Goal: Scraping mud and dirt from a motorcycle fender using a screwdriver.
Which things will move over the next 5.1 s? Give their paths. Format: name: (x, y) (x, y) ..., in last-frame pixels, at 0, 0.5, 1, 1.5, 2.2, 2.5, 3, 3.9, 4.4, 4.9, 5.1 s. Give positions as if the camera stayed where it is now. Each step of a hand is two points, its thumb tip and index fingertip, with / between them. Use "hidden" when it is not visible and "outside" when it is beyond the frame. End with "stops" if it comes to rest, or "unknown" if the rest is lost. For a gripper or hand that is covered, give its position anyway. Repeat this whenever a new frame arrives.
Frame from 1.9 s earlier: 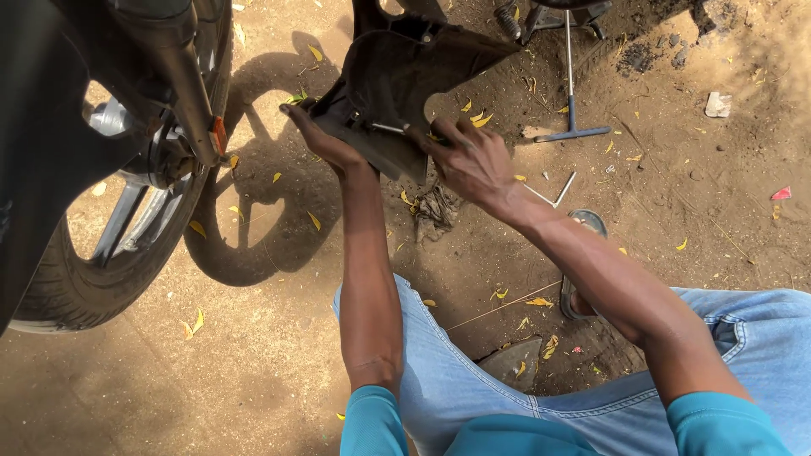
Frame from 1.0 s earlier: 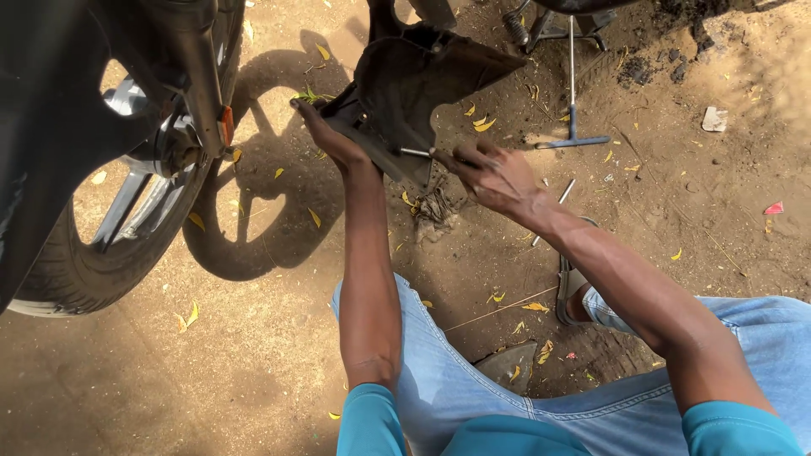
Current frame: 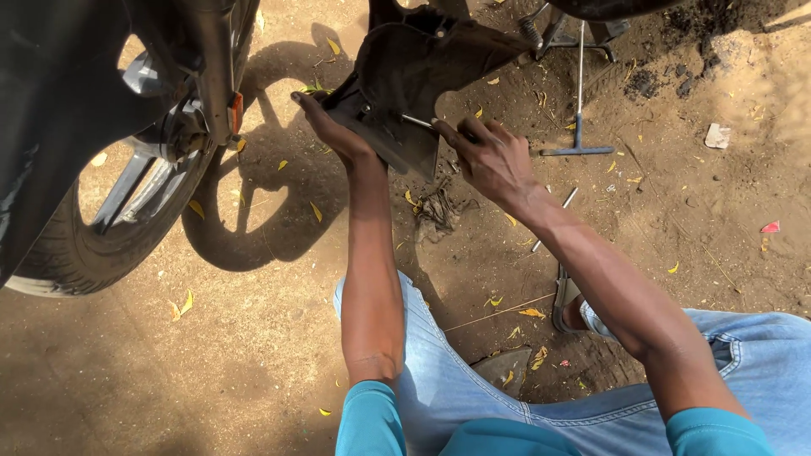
black plastic motorcycle fender: (408, 76) (416, 64) (399, 59) (372, 54) (370, 54) (370, 57) (368, 58) (368, 65) (377, 67) (369, 70) (382, 67)
screwdriver with green and yellow handle: (449, 132) (455, 123) (455, 135) (447, 153) (462, 143) (471, 136) (458, 140) (454, 157) (435, 145) (435, 167) (423, 140)
left hand: (301, 97)/(300, 94) (310, 89)/(323, 78) (292, 96)/(294, 88) (277, 108)/(282, 104) (283, 112)/(287, 102) (279, 113)/(273, 108) (272, 113)/(270, 101) (288, 129)/(267, 104) (279, 116)/(269, 99) (267, 116)/(266, 99) (280, 112)/(273, 90)
right hand: (458, 148)/(439, 123) (459, 144)/(442, 119) (458, 146)/(442, 128) (457, 167)/(437, 150) (464, 157)/(450, 140) (470, 152)/(455, 137) (462, 155)/(441, 136) (468, 167)/(434, 149) (456, 163)/(421, 138) (452, 177)/(420, 154) (448, 158)/(417, 140)

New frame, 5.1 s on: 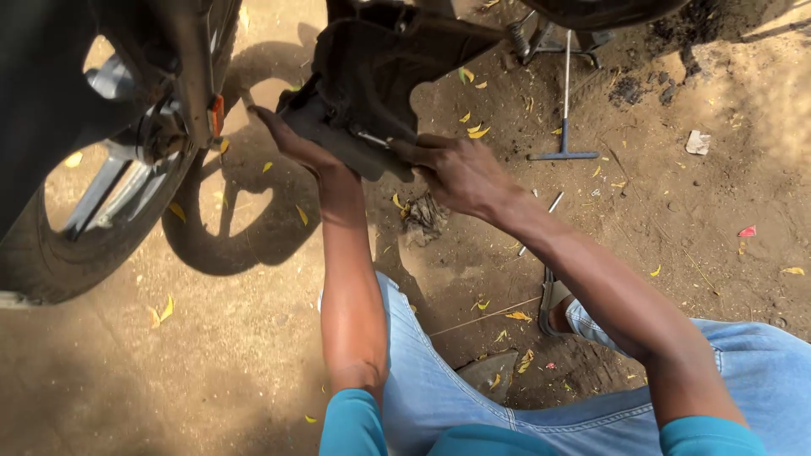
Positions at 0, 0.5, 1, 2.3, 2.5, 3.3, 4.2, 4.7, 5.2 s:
black plastic motorcycle fender: (365, 76) (351, 79) (375, 80) (377, 87) (362, 79) (348, 77) (339, 77) (355, 81) (351, 75)
screwdriver with green and yellow handle: (405, 151) (414, 186) (397, 160) (394, 165) (406, 192) (410, 197) (422, 181) (413, 158) (401, 149)
left hand: (259, 120)/(253, 97) (243, 123)/(246, 95) (261, 118)/(290, 85) (263, 128)/(288, 98) (247, 118)/(276, 83) (233, 133)/(253, 83) (227, 140)/(246, 92) (240, 133)/(279, 99) (228, 130)/(264, 79)
right hand: (431, 169)/(400, 150) (436, 189)/(401, 175) (420, 185)/(394, 156) (417, 190)/(393, 161) (432, 204)/(398, 173) (425, 220)/(401, 182) (443, 200)/(412, 166) (437, 171)/(399, 147) (445, 161)/(396, 144)

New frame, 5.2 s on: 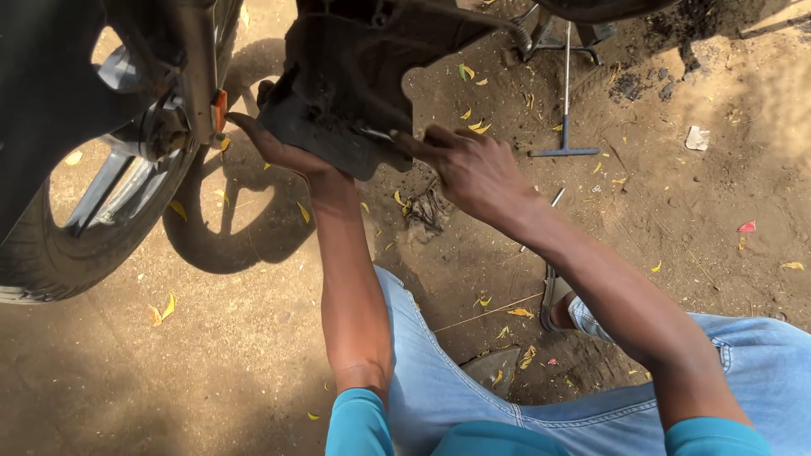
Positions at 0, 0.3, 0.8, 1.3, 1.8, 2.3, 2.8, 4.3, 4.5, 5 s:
black plastic motorcycle fender: (357, 68) (361, 70) (346, 67) (347, 63) (350, 66) (351, 70) (346, 57) (342, 52) (338, 53) (334, 53)
screwdriver with green and yellow handle: (408, 143) (402, 133) (409, 194) (406, 187) (411, 167) (409, 168) (442, 169) (447, 150) (442, 159) (442, 153)
left hand: (233, 123)/(270, 72) (248, 123)/(281, 81) (241, 121)/(278, 90) (233, 115)/(267, 76) (239, 123)/(271, 80) (239, 128)/(273, 79) (264, 127)/(239, 105) (256, 121)/(222, 107) (243, 129)/(223, 114) (293, 131)/(230, 124)
right hand: (452, 155)/(403, 138) (449, 149)/(399, 128) (452, 198)/(394, 170) (444, 211)/(393, 169) (452, 201)/(402, 159) (451, 195)/(405, 153) (476, 181)/(426, 157) (470, 172)/(432, 140) (467, 180)/(428, 149) (464, 173)/(426, 142)

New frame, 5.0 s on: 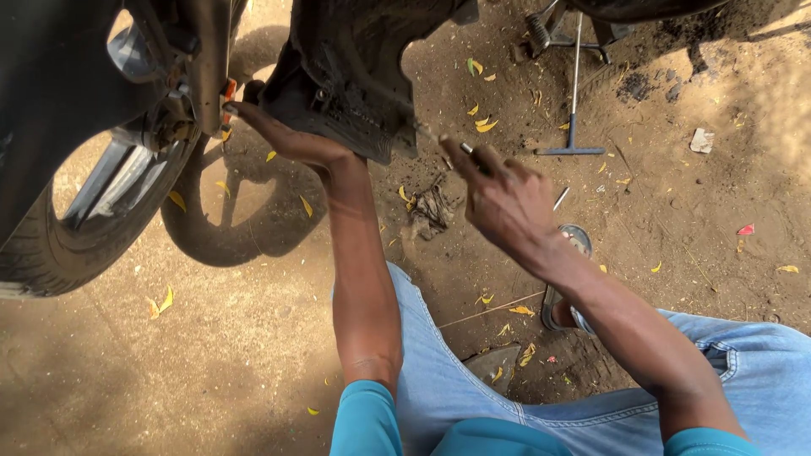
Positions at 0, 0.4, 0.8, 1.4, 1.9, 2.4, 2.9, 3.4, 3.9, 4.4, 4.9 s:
black plastic motorcycle fender: (352, 46) (356, 43) (355, 45) (363, 43) (366, 44) (378, 46) (381, 49) (383, 52) (382, 51) (413, 58) (392, 50)
screwdriver with green and yellow handle: (459, 152) (456, 154) (445, 143) (454, 143) (452, 152) (434, 121) (429, 161) (428, 124) (429, 136) (419, 96) (436, 132)
left hand: (308, 126)/(241, 117) (327, 119)/(244, 119) (308, 131)/(239, 110) (319, 121)/(255, 114) (317, 119)/(258, 107) (318, 115)/(265, 92) (323, 123)/(271, 100) (319, 120)/(274, 93) (311, 128)/(263, 96) (303, 112)/(290, 85) (317, 108)/(278, 85)
right hand: (481, 173)/(443, 140) (487, 169)/(446, 137) (481, 161)/(433, 134) (484, 165)/(441, 135) (480, 172)/(438, 146) (457, 140)/(421, 112) (453, 192)/(422, 147) (447, 170)/(421, 116) (441, 172)/(424, 124) (422, 139)/(419, 83) (450, 174)/(433, 118)

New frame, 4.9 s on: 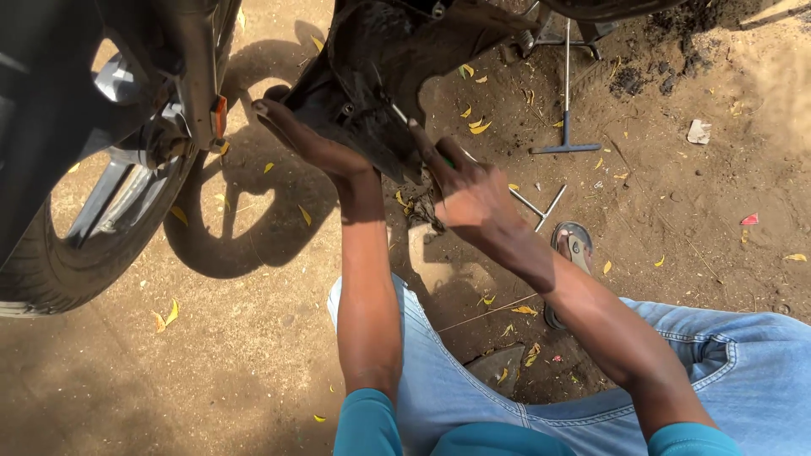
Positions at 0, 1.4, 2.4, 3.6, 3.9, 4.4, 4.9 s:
black plastic motorcycle fender: (378, 61) (377, 56) (377, 60) (365, 71) stops
screwdriver with green and yellow handle: (422, 138) (401, 153) (392, 154) (383, 170) (398, 158) (405, 117) (396, 125)
left hand: (307, 121)/(269, 101) (314, 130)/(249, 110) (353, 119)/(250, 116) (315, 129)/(228, 113) (334, 130)/(248, 120) (331, 128)/(256, 118) (344, 122)/(264, 123)
right hand: (439, 178)/(418, 125) (411, 181)/(396, 140) (404, 190)/(392, 139) (401, 202)/(380, 152) (415, 187)/(400, 136) (411, 154)/(408, 106) (406, 147)/(403, 106)

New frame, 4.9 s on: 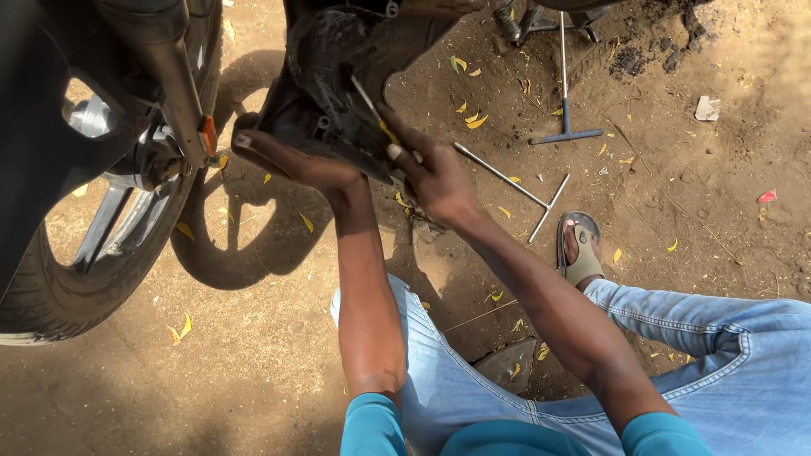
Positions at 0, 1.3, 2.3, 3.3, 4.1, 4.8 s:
screwdriver with green and yellow handle: (383, 125) (409, 115) (394, 117) (394, 115) (418, 129) (451, 109)
left hand: (329, 126)/(248, 134) (311, 138)/(264, 135) (323, 135)/(255, 132) (311, 140)/(254, 137) (313, 155)/(250, 149) (309, 167)/(253, 149)
right hand: (394, 147)/(388, 105) (409, 135)/(414, 96) (397, 140)/(398, 98) (405, 145)/(407, 101) (429, 145)/(428, 108) (460, 137)/(452, 103)

